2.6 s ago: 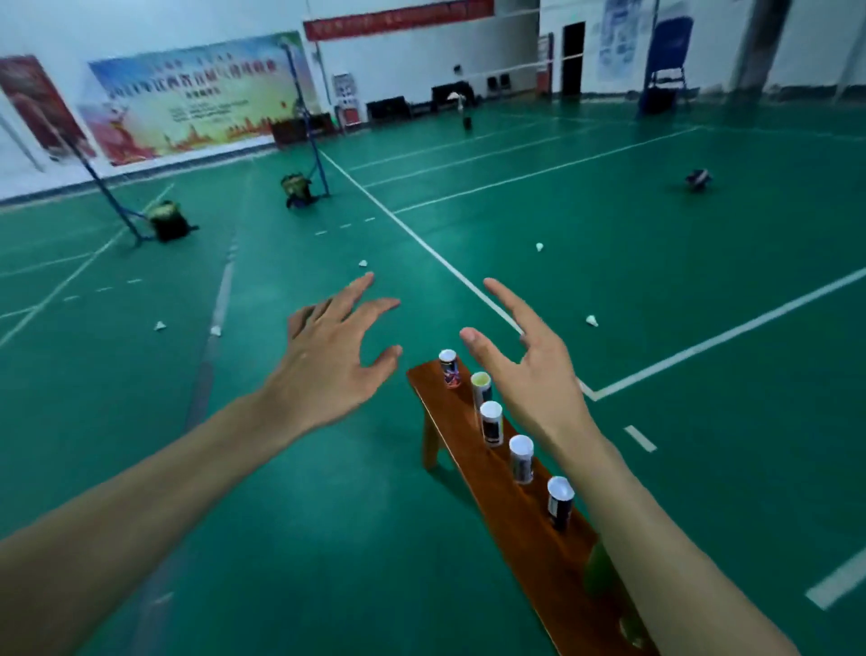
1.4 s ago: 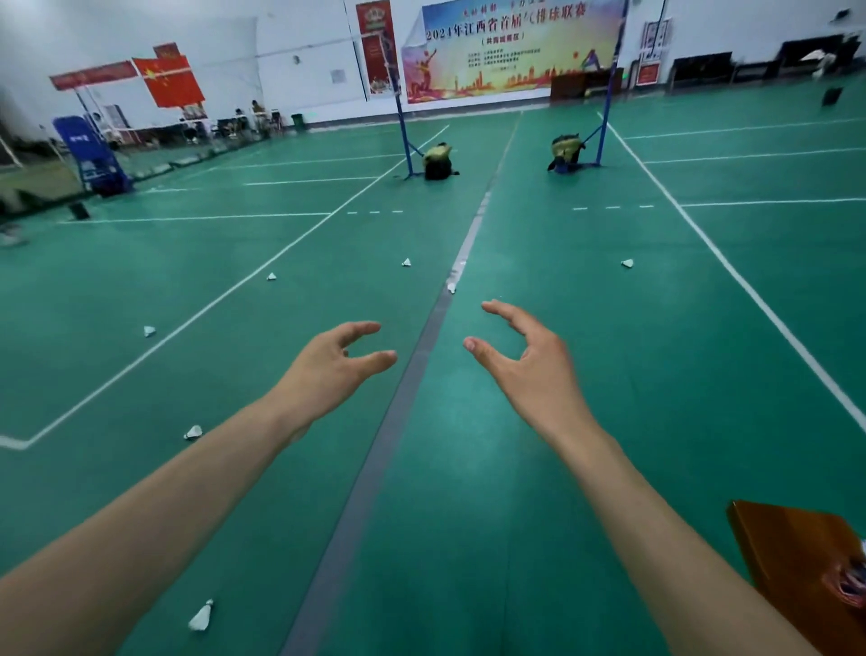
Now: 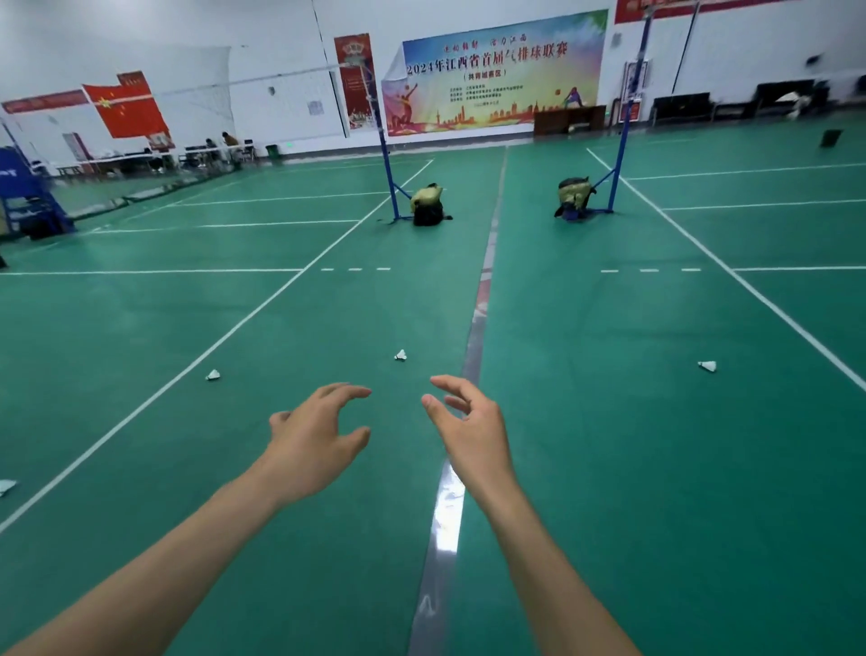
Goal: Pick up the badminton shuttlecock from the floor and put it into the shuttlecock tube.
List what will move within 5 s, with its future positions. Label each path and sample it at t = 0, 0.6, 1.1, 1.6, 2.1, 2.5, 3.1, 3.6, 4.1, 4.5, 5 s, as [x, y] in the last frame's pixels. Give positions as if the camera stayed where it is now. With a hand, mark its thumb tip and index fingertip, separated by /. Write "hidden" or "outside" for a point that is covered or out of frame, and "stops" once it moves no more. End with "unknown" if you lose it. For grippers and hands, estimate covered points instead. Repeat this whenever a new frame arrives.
white feather shuttlecock: [401, 356] [401, 356] [401, 356] [401, 356] [401, 356] [401, 356] [416, 359] [441, 378] [437, 380] [440, 375] [445, 334]
white feather shuttlecock: [466, 406] [466, 406] [466, 406] [466, 406] [466, 406] [466, 406] [466, 406] [466, 406] [465, 404] [471, 391] [466, 337]
left hand: [368, 429]/[369, 393] [334, 260]/[336, 246] [369, 207]/[371, 197] [380, 192]/[385, 187] [403, 280]/[407, 281] [398, 345]/[405, 346] [410, 359]/[410, 359] [437, 379]/[435, 378] [432, 379]/[431, 380] [436, 375]/[435, 375] [441, 337]/[441, 337]
right hand: [424, 398]/[427, 382] [368, 254]/[370, 247] [392, 222]/[399, 213] [399, 201]/[402, 197] [415, 282]/[417, 280] [408, 359]/[406, 353] [423, 375]/[426, 372] [468, 397]/[473, 395] [460, 403]/[465, 405] [467, 392]/[469, 393] [463, 340]/[461, 339]

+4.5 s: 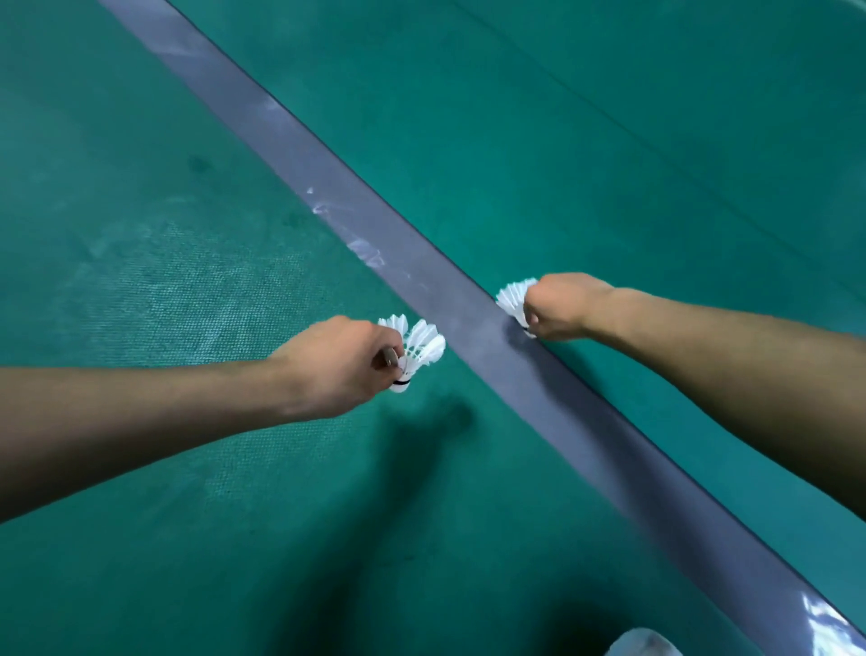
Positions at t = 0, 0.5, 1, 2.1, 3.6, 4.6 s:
white feather shuttlecock: [413, 350] [421, 29] hidden hidden hidden hidden
white feather shuttlecock: [518, 303] [508, 30] hidden hidden hidden hidden
left hand: [396, 365]/[388, 371] [414, 81]/[403, 85] unknown
right hand: [543, 323]/[553, 322] [554, 42]/[521, 47] unknown

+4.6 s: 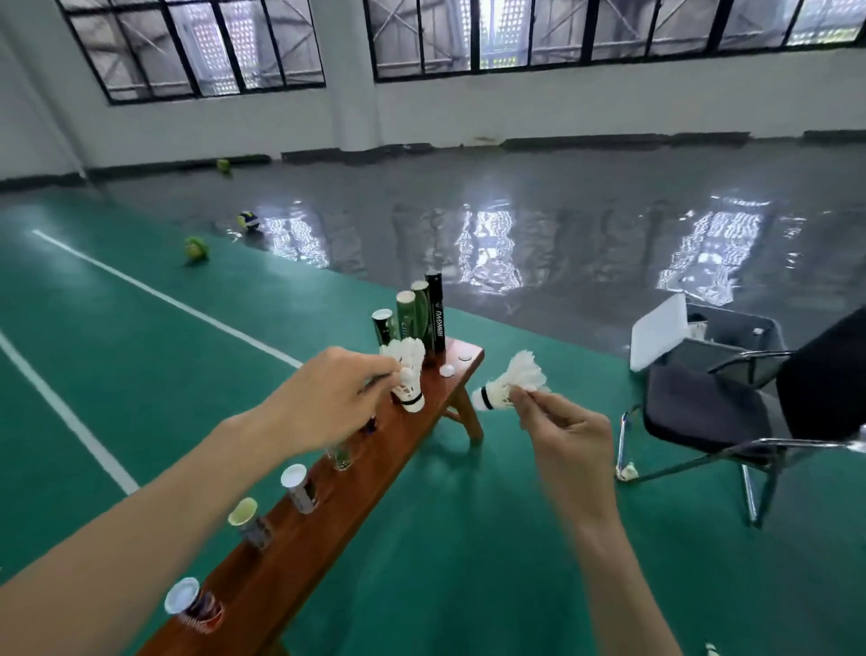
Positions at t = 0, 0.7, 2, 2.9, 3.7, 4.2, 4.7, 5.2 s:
white feather shuttlecock: [405, 372] [407, 263] [423, 268] hidden hidden hidden hidden hidden
white feather shuttlecock: [511, 381] [470, 226] [440, 229] [413, 281] [419, 290] hidden hidden hidden
left hand: [398, 375]/[385, 390] [406, 264]/[407, 274] [424, 268]/[424, 270] [415, 264]/[420, 261] [408, 262]/[404, 257] [393, 248]/[370, 242] [374, 321]/[334, 308] [255, 413]/[206, 393]
right hand: [510, 392]/[506, 388] [470, 229]/[468, 226] [443, 230]/[443, 234] [417, 290]/[422, 287] [429, 292]/[422, 295] [401, 236]/[390, 230] [356, 250]/[334, 240] [223, 322]/[190, 313]

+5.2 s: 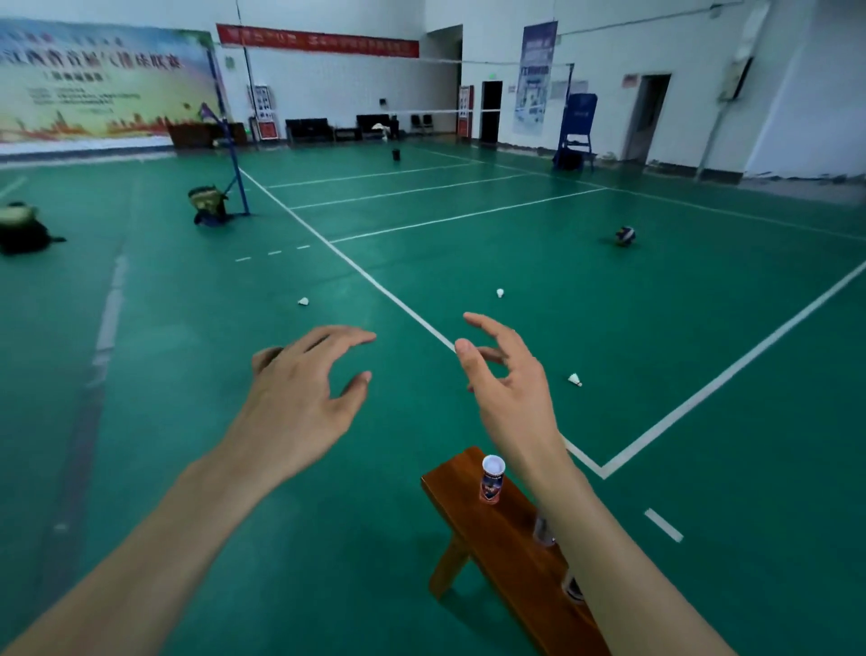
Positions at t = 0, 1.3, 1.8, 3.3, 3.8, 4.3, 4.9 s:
left hand: [366, 380]/[377, 341] [234, 204]/[240, 199] [291, 189]/[296, 186] [336, 171]/[334, 166] [320, 206]/[322, 206] [319, 288]/[320, 290] [316, 301]/[310, 301]
right hand: [460, 341]/[463, 315] [277, 189]/[274, 185] [313, 169]/[311, 166] [343, 158]/[343, 155] [331, 190]/[328, 186] [345, 275]/[337, 272] [369, 306]/[358, 304]

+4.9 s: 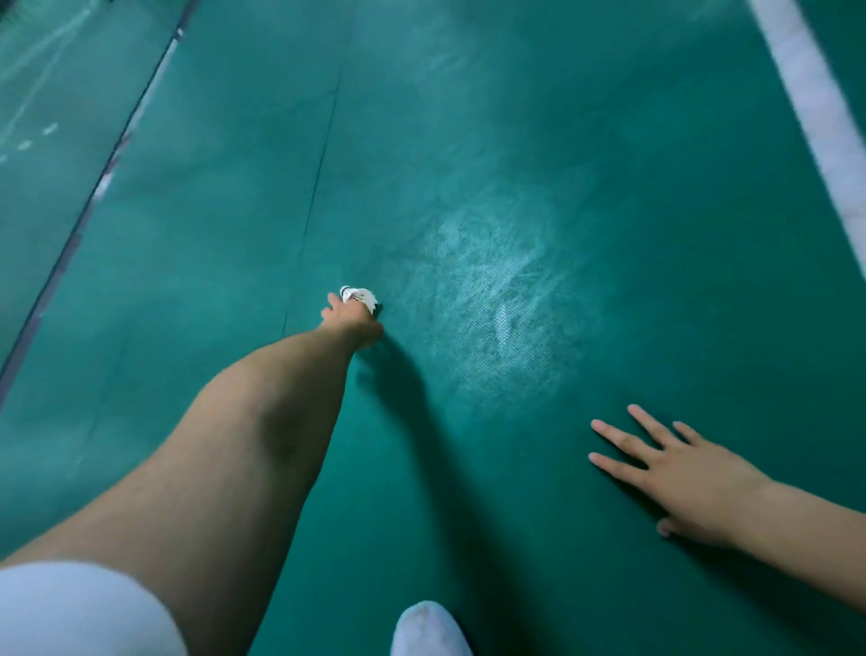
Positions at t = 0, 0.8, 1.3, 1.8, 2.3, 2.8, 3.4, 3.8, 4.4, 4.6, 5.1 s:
white feather shuttlecock: [359, 298] [386, 285] [743, 280] hidden hidden hidden hidden hidden hidden hidden hidden
left hand: [367, 329]/[353, 310] [396, 302]/[376, 304] [685, 336]/[728, 288] unknown
right hand: [659, 530]/[590, 448] [672, 528]/[589, 451] [815, 492]/[771, 435] unknown

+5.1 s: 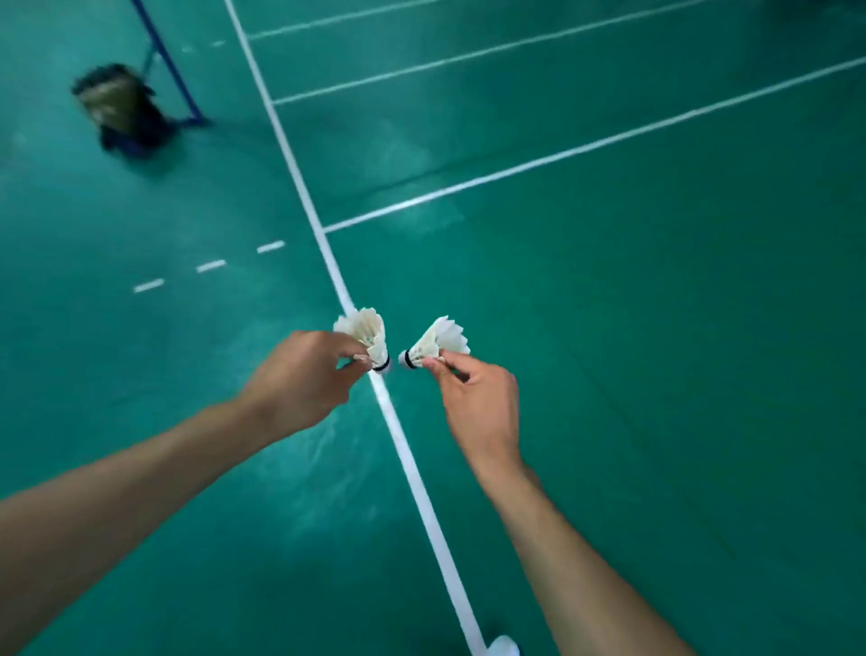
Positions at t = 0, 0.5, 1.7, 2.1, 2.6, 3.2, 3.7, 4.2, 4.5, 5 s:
white feather shuttlecock: [436, 344] outside hidden hidden hidden hidden hidden hidden hidden hidden
right hand: [425, 361]/[422, 355] outside unknown

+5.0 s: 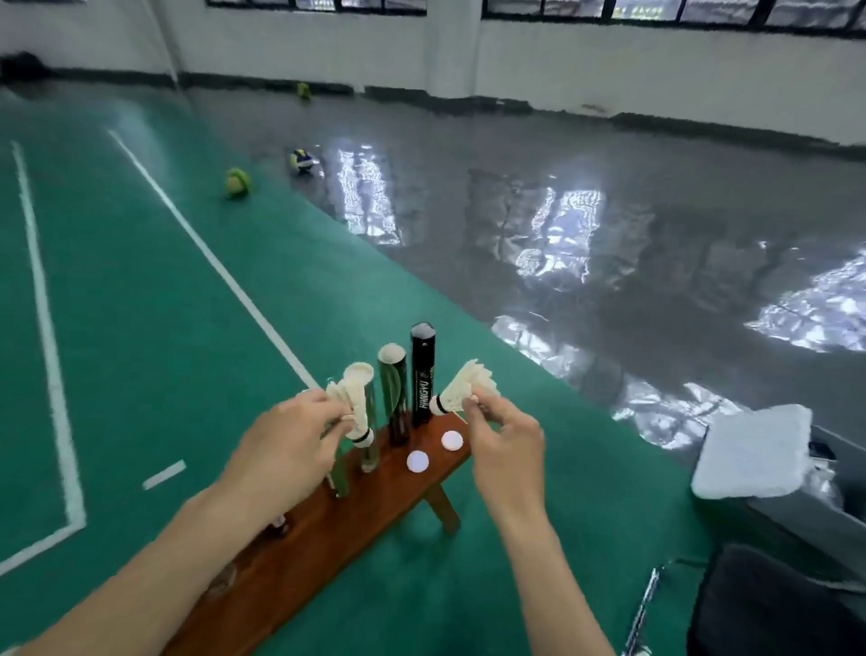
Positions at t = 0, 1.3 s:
white feather shuttlecock: [352, 410] [392, 350]
white feather shuttlecock: [463, 388] [424, 275]
left hand: [353, 418]/[356, 426] [411, 350]/[403, 364]
right hand: [464, 399]/[451, 395] [432, 283]/[425, 285]

